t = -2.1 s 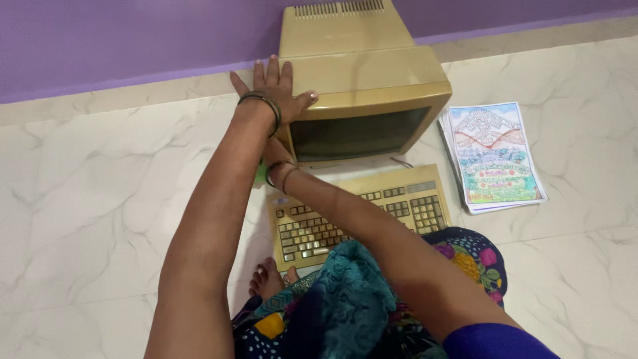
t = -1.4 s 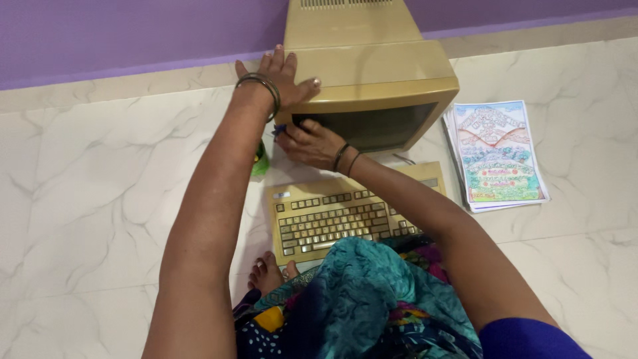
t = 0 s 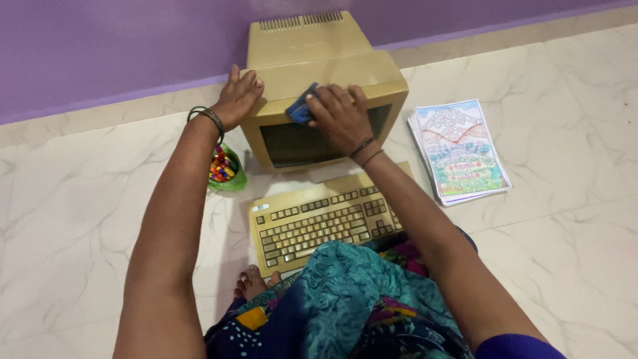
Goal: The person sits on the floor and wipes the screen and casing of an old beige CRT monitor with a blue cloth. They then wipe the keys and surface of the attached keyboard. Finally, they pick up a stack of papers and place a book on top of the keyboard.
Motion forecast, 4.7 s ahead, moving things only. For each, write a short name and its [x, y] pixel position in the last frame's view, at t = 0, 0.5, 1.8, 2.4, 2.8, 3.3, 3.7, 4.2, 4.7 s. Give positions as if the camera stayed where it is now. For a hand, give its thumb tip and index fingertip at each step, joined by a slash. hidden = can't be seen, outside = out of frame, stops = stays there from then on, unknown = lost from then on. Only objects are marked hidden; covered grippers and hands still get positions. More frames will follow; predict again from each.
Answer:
blue cloth: [303, 106] [367, 94] [376, 138] [317, 163] [342, 162] [292, 170] [310, 169] [360, 148] [372, 125]
left hand: [260, 83]/[251, 73] [276, 116]/[248, 75] [271, 113]/[242, 68] stops
right hand: [310, 121]/[310, 96] [365, 109]/[375, 81] [368, 159]/[372, 138] [311, 167]/[324, 159] [355, 154]/[358, 153] [302, 161]/[299, 151] [319, 166]/[318, 163] [359, 153]/[359, 146] [373, 131]/[387, 120]

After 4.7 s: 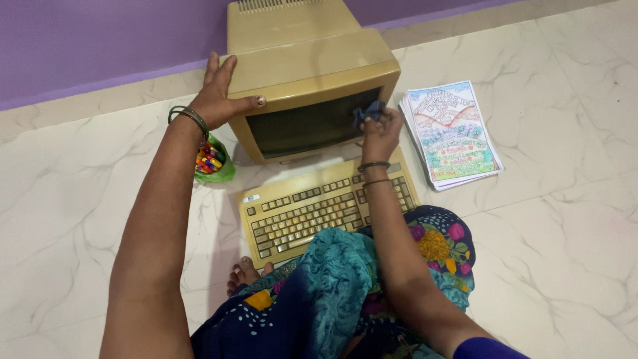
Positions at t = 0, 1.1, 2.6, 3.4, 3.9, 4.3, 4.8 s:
blue cloth: [368, 114] [259, 124] [271, 146] [381, 96] [282, 120] [274, 154] [282, 159]
left hand: [265, 104]/[231, 56] [260, 103]/[229, 55] [261, 104]/[229, 55] [259, 102]/[228, 58] [259, 103]/[229, 55] [237, 102]/[212, 84] [233, 121]/[226, 104]
right hand: [369, 120]/[383, 109] [253, 153]/[247, 125] [268, 180]/[260, 156] [357, 126]/[367, 103] [274, 154]/[262, 132] [276, 182]/[262, 162] [294, 185]/[286, 175]

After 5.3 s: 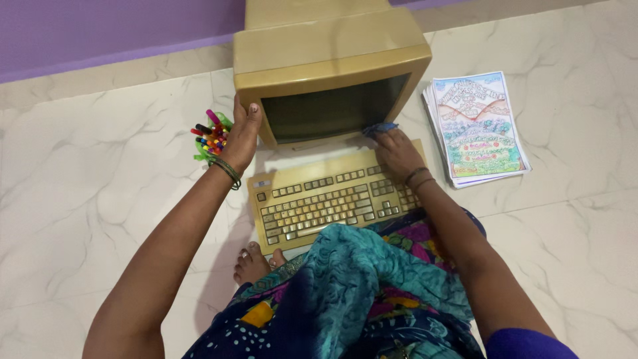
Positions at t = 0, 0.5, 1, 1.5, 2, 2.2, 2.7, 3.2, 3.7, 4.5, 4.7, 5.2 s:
blue cloth: [380, 129] [393, 87] [308, 47] [302, 40] [405, 14] [409, 12] [404, 113] [508, 219] [502, 262] [491, 246] [449, 202] [428, 188]
left hand: [255, 105]/[245, 85] [251, 103]/[243, 86] [228, 101]/[238, 91] [228, 102]/[241, 84] [234, 98]/[240, 84] [241, 98]/[239, 84] [248, 99]/[235, 84] [259, 229]/[246, 204] [273, 247]/[246, 240] [264, 255]/[245, 239] [257, 254]/[244, 241] [254, 217]/[250, 210]
right hand: [381, 157]/[377, 146] [391, 116]/[386, 97] [273, 102]/[291, 56] [272, 77]/[283, 44] [386, 32]/[397, 15] [415, 23]/[413, 18] [421, 86]/[405, 92] [514, 226]/[511, 224] [486, 283]/[497, 258] [486, 247]/[492, 243] [460, 208]/[459, 196] [422, 204]/[427, 187]

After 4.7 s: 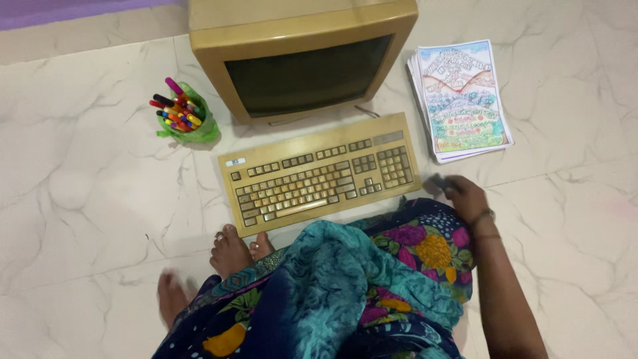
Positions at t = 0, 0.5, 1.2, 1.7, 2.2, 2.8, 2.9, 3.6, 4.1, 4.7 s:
blue cloth: [439, 185] [418, 171] hidden hidden [406, 146] [418, 138] [419, 138] [415, 139] [388, 112] [295, 143]
beige keyboard: [320, 173] [321, 171] [321, 159] [317, 163] stops
left hand: [241, 241]/[226, 228] [236, 205]/[232, 196] [255, 212]/[231, 195] [250, 211]/[229, 194] [253, 213]/[222, 197] [242, 209]/[224, 193] [242, 210]/[224, 193] [251, 206]/[225, 192] [268, 214]/[237, 192] [276, 219]/[235, 191]
right hand: [450, 191]/[449, 179] [412, 187]/[417, 169] [346, 241]/[342, 236] [296, 268]/[293, 268] [411, 148]/[411, 139] [418, 141]/[420, 144] [418, 141]/[421, 143] [418, 145]/[420, 138] [359, 134]/[377, 114] [294, 157]/[288, 148]

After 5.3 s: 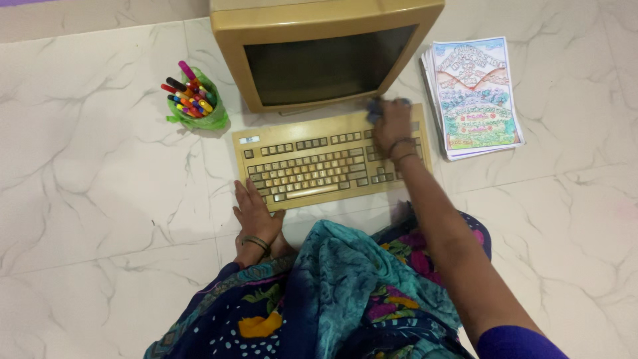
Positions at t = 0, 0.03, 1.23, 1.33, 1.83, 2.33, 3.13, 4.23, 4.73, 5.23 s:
blue cloth: [384, 109] [372, 110] [282, 132] [301, 129] [388, 113] [413, 118] [423, 163] [414, 135] [343, 146] [265, 155]
left hand: [284, 211]/[246, 181] [284, 211]/[246, 181] [284, 212]/[249, 180] [283, 212]/[248, 180] [282, 212]/[247, 180] [281, 214]/[246, 182] [281, 213]/[244, 181] [281, 214]/[245, 181] [280, 213]/[245, 179] [270, 210]/[237, 179]
right hand: [380, 118]/[380, 105] [372, 119]/[372, 109] [298, 141]/[280, 124] [314, 134]/[298, 120] [395, 119]/[392, 102] [414, 127]/[420, 117] [427, 166]/[436, 159] [403, 148]/[401, 137] [333, 169]/[326, 151] [263, 189]/[251, 165]

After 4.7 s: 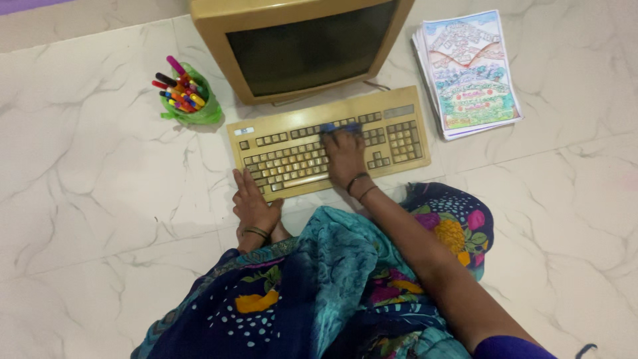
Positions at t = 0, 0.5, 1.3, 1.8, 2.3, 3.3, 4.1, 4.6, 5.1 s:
blue cloth: [340, 132] [262, 145] [264, 115] [239, 125] [340, 104] [422, 148] [397, 148] [388, 151] [387, 160]
right hand: [331, 155]/[323, 137] [263, 179]/[249, 156] [261, 140]/[250, 124] [238, 152]/[232, 132] [350, 112]/[342, 109] [414, 162]/[423, 150] [383, 169]/[383, 148] [379, 164]/[376, 154] [379, 170]/[377, 164]

